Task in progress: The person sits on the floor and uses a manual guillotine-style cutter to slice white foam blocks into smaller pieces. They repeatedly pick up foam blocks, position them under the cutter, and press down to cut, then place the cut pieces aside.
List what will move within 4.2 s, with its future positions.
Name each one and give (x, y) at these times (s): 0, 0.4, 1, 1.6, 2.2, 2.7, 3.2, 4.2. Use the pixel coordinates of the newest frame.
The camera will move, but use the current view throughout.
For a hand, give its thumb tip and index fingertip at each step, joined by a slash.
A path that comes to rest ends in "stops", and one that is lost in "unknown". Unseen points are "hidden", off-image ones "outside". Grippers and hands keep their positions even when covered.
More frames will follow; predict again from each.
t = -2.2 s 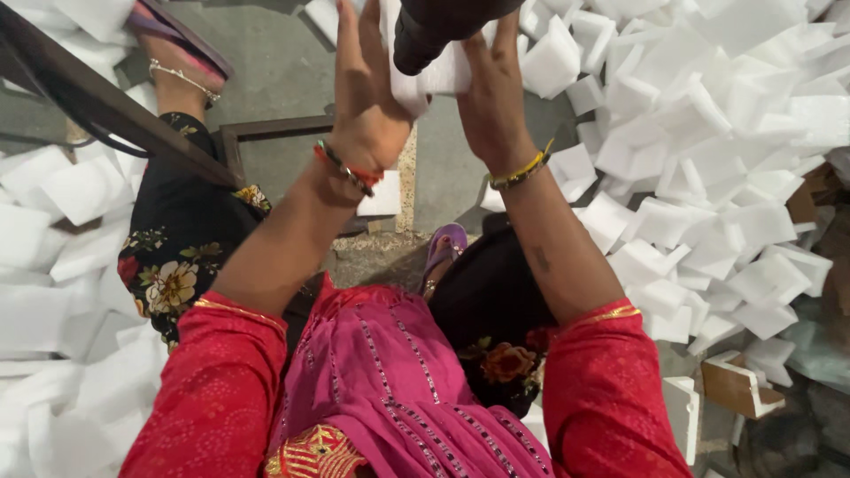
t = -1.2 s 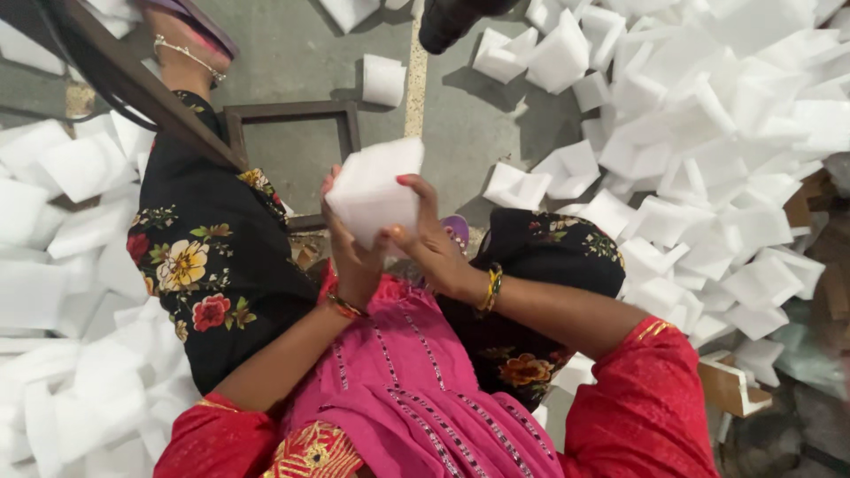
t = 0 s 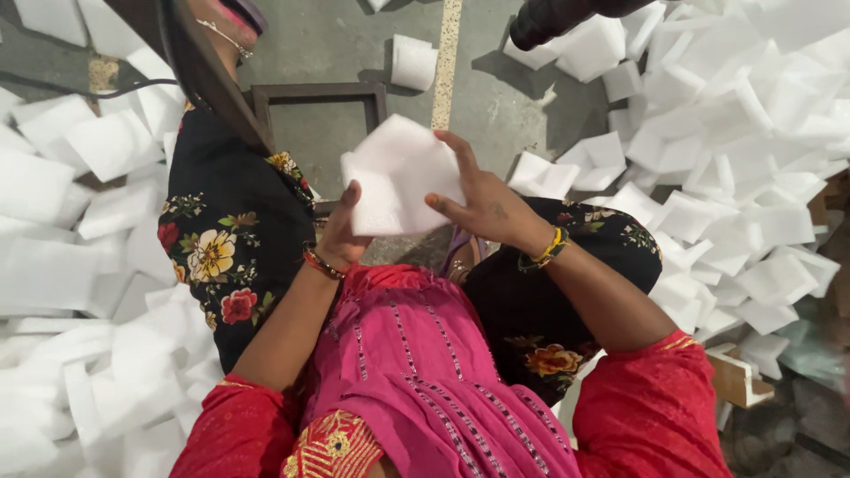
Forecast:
white foam corner piece: (401, 177) (421, 193) (396, 196) (393, 188) (440, 97) (381, 264) (644, 182) hidden
left hand: (355, 184)/(385, 167) (357, 204)/(399, 173) (385, 236)/(377, 204) (378, 226)/(370, 178) (326, 175)/(362, 146) (327, 224)/(375, 195) (37, 75)/(61, 80) outside
right hand: (428, 201)/(442, 126) (431, 174)/(438, 143) (431, 191)/(427, 160) (430, 199)/(431, 162) (461, 138)/(498, 77) (402, 254)/(409, 207) (530, 174)/(529, 157) (576, 141)/(569, 144)

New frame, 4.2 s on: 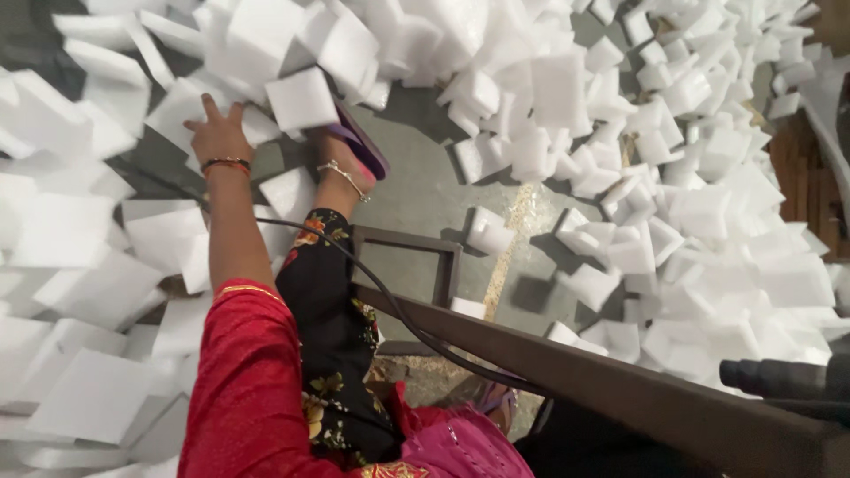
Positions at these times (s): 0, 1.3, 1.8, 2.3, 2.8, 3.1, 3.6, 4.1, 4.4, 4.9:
L-shaped white foam piece: (219, 113) outside outside outside outside outside outside (674, 388) (679, 313) (745, 392)
flat white foam square: hidden hidden (70, 434) outside outside outside outside (653, 399) (665, 281) (700, 380)
left hand: (247, 148)/(239, 104) outside (157, 397)/(68, 419) outside/(473, 461) outside/(439, 461) outside outside/(585, 422) (644, 389)/(653, 327) (649, 253)/(685, 241) (713, 397)/(702, 324)
right hand: (657, 388)/(639, 377) outside/(506, 475) outside/(635, 472) outside outside outside outside (697, 426)/(691, 339) (717, 321)/(689, 276) (717, 425)/(776, 368)

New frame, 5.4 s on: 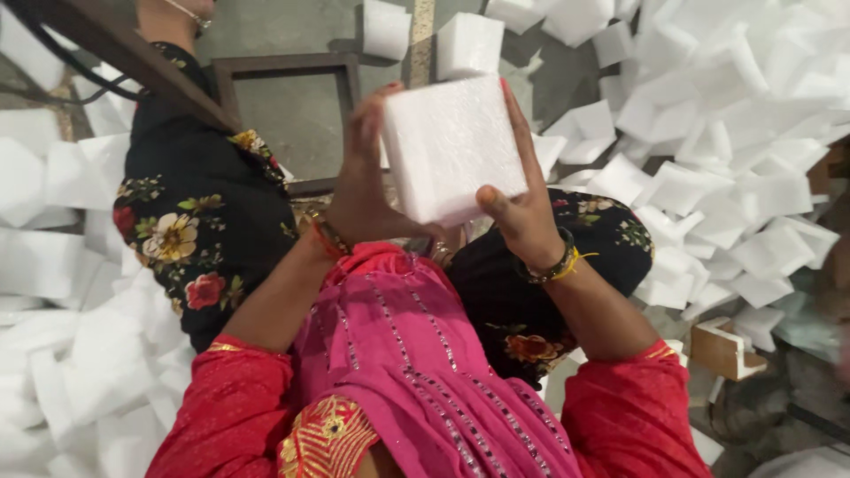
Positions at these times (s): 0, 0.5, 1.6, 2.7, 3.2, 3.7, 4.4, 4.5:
L-shaped white foam piece: (456, 149) (448, 142) outside (366, 171) (348, 183) (372, 182) (392, 213) (391, 212)
flat white foam square: (398, 157) (389, 147) outside (324, 176) (312, 162) (329, 163) (351, 212) (350, 213)
left hand: (447, 229)/(376, 105) (402, 184)/(376, 98) outside (312, 169)/(336, 131) (312, 198)/(327, 121) (269, 215)/(359, 159) (335, 216)/(376, 189) (334, 215)/(370, 182)
right hand: (475, 193)/(508, 89) (444, 197)/(516, 111) outside (387, 187)/(383, 121) (425, 162)/(424, 115) (399, 182)/(411, 113) (407, 194)/(407, 162) (407, 192)/(409, 156)

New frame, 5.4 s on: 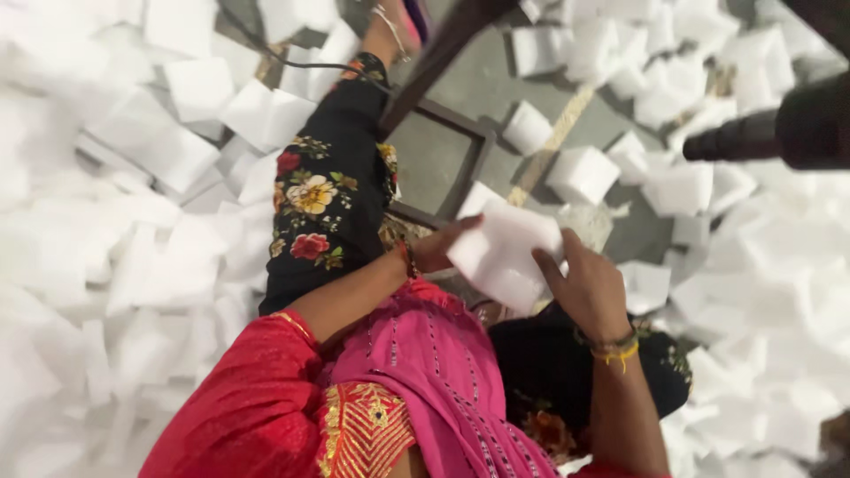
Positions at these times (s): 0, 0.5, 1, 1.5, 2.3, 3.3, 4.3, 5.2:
L-shaped white foam piece: (511, 255) (834, 282) hidden hidden hidden hidden hidden hidden
flat white foam square: (478, 246) (803, 289) hidden hidden hidden hidden hidden hidden
flat white foam square: (250, 112) (250, 112) (229, 95) (448, 242) (545, 201) (439, 250) (436, 181) (504, 186)
L-shaped white foam piece: (295, 15) hidden hidden hidden outside (473, 200) (567, 193) (520, 268)
left hand: (486, 214)/(510, 219) (352, 146)/(369, 142) (263, 116)/(208, 84) (402, 237)/(395, 205) (257, 35)/(261, 8) (460, 239)/(464, 207) (434, 213)/(442, 185) (497, 256)/(507, 216)
right hand: (534, 253)/(561, 235) (788, 300)/(754, 274) (836, 298)/(813, 278) (467, 264)/(478, 202) (534, 221)/(533, 205) (566, 225)/(562, 210) (569, 265)/(596, 228) (541, 272)/(566, 239)

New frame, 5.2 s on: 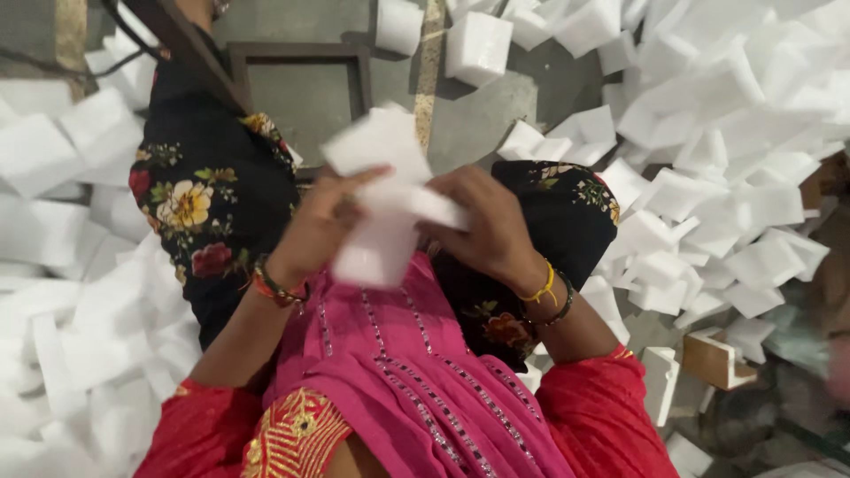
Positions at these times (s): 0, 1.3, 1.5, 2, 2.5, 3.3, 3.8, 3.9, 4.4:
flat white foam square: (372, 143) outside (394, 30) (404, 119) (422, 113) (407, 85) (400, 119) (403, 123) (394, 137)
L-shaped white foam piece: (396, 226) (437, 38) (432, 101) (424, 171) (445, 165) (437, 163) (466, 123) (444, 150) (463, 130)
left hand: (375, 220)/(385, 174) (412, 76)/(388, 14) (405, 147)/(394, 52) (403, 228)/(417, 133) (428, 205)/(427, 121) (399, 161)/(400, 103) (366, 144)/(380, 77) (331, 107)/(403, 109) (391, 139)/(391, 89)
right hand: (425, 222)/(436, 180) (472, 55)/(503, 13) (457, 121)/(482, 74) (438, 182)/(456, 147) (441, 167)/(468, 137) (481, 153)/(465, 105) (441, 184)/(477, 169) (437, 193)/(451, 182) (437, 184)/(525, 100)

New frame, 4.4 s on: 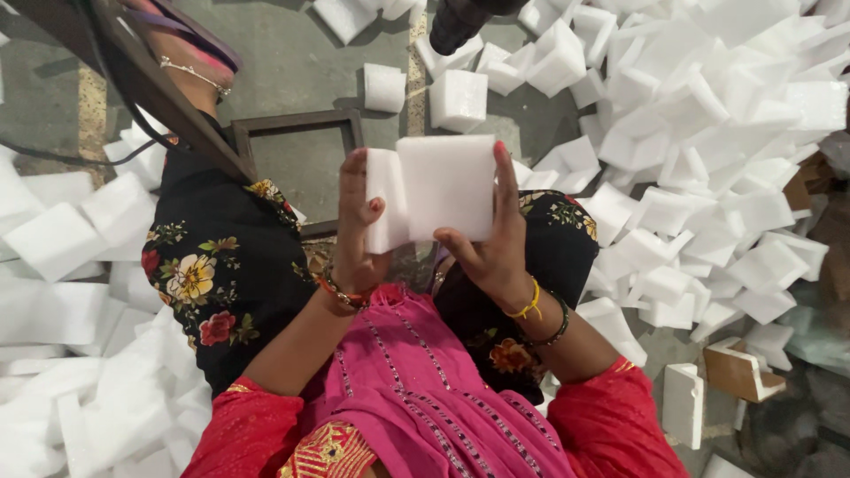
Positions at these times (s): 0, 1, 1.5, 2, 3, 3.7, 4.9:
flat white foam square: (385, 199) (386, 137) outside (405, 161) (365, 220) (407, 43) (339, 220)
L-shaped white foam piece: (448, 186) (441, 135) (455, 51) (457, 165) (413, 206) (454, 39) (371, 226)
left hand: (382, 204)/(378, 155) (330, 129)/(379, 80) outside (407, 172)/(401, 106) (396, 248)/(350, 175) outside (322, 218)/(364, 198)
right hand: (429, 238)/(502, 153) (439, 168)/(475, 84) (478, 23)/outside (444, 211)/(517, 117) (432, 250)/(449, 161) (487, 17)/outside (415, 210)/(407, 166)

